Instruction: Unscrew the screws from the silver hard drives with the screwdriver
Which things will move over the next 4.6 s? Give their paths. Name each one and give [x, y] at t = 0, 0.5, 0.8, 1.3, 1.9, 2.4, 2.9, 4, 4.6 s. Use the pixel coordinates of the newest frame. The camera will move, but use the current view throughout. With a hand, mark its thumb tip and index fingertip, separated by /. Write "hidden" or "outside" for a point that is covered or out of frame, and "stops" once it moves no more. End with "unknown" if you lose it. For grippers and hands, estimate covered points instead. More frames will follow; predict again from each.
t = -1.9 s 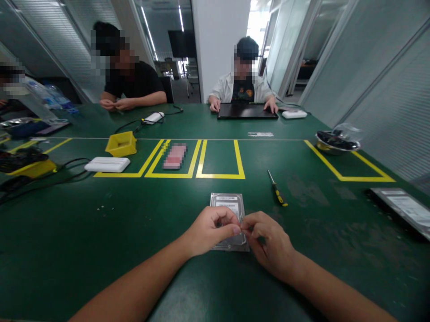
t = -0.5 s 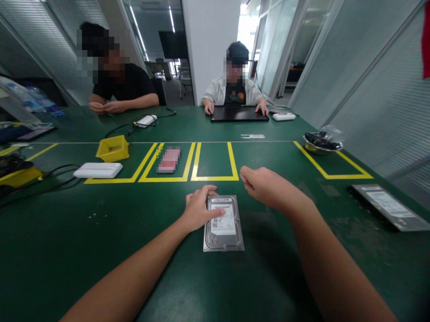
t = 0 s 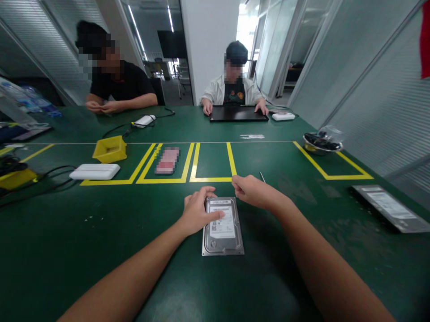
yellow and black screwdriver: [263, 178] [263, 178] [263, 178] [263, 178] [263, 178] [268, 192] [265, 183] [256, 173] [246, 178]
right hand: [239, 190]/[237, 191] [237, 192]/[234, 192] [236, 193]/[233, 192] [237, 193]/[236, 193] [239, 196]/[236, 193] [270, 193]/[270, 187] [271, 193]/[270, 186] [259, 168]/[258, 160] [251, 171]/[252, 167]

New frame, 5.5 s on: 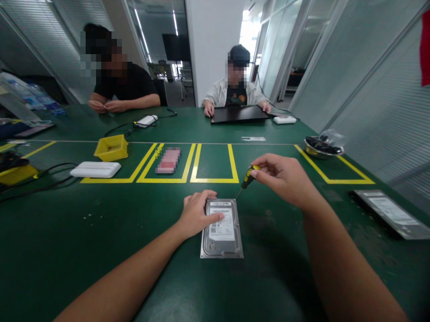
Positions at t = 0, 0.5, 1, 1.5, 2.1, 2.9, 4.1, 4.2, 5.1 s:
right hand: [252, 173]/[252, 169] [252, 173]/[252, 168] [252, 174]/[252, 169] [253, 173]/[252, 169] [254, 175]/[247, 168] [248, 175]/[244, 168] [249, 174]/[242, 167] stops

